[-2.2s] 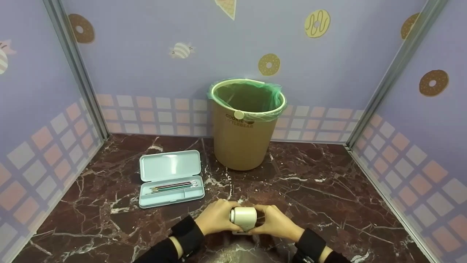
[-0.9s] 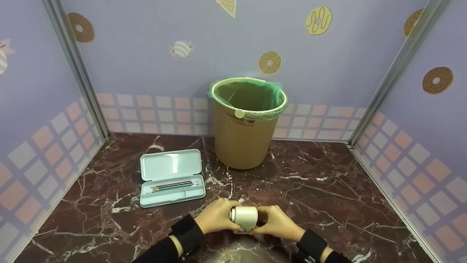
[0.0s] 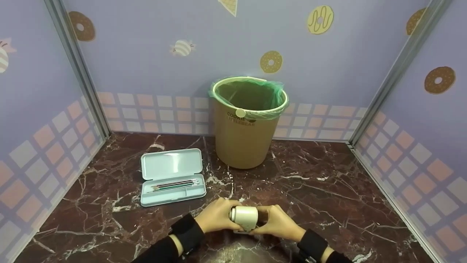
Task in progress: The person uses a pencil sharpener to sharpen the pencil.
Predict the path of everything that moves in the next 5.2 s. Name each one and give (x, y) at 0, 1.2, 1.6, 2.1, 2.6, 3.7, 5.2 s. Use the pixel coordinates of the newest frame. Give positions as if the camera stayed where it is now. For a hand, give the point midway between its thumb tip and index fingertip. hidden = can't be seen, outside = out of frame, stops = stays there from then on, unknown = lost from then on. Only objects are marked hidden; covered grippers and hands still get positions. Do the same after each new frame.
clear plastic shavings drawer: hidden (256, 225) (259, 225) (272, 226) (279, 220) (297, 118) hidden
right hand: (246, 221) (248, 220) (254, 221) (274, 221) (281, 213) (299, 118) (259, 90)

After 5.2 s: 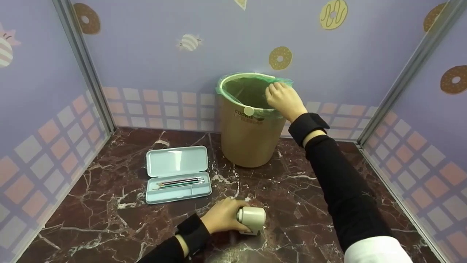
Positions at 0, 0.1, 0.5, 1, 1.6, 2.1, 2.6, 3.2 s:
clear plastic shavings drawer: hidden hidden hidden hidden (261, 112) (266, 104) (271, 96) (277, 97)
right hand: (269, 87) (267, 87) (263, 89) (261, 93) (262, 93) (264, 90) (274, 90) (278, 97)

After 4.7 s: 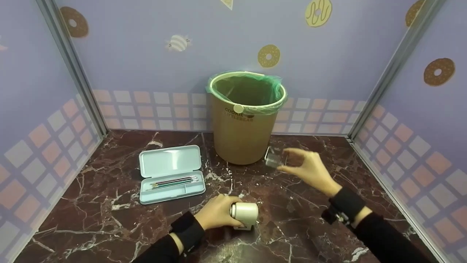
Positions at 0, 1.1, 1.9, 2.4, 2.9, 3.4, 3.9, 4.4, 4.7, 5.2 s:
white pencil sharpener: (245, 214) (245, 214) (245, 214) (245, 214) (245, 215) (245, 215) (245, 214) (246, 214) (259, 207) (312, 195)
clear plastic shavings drawer: (275, 158) (264, 222) (258, 222) (255, 222) (252, 223) hidden hidden hidden hidden hidden
left hand: (241, 213) (241, 214) (241, 214) (241, 214) (241, 214) (241, 214) (241, 214) (242, 213) (241, 200) (219, 167)
right hand: (279, 158) (264, 216) (259, 216) (253, 216) (249, 216) (247, 215) (246, 216) (247, 216) (262, 210) (310, 202)

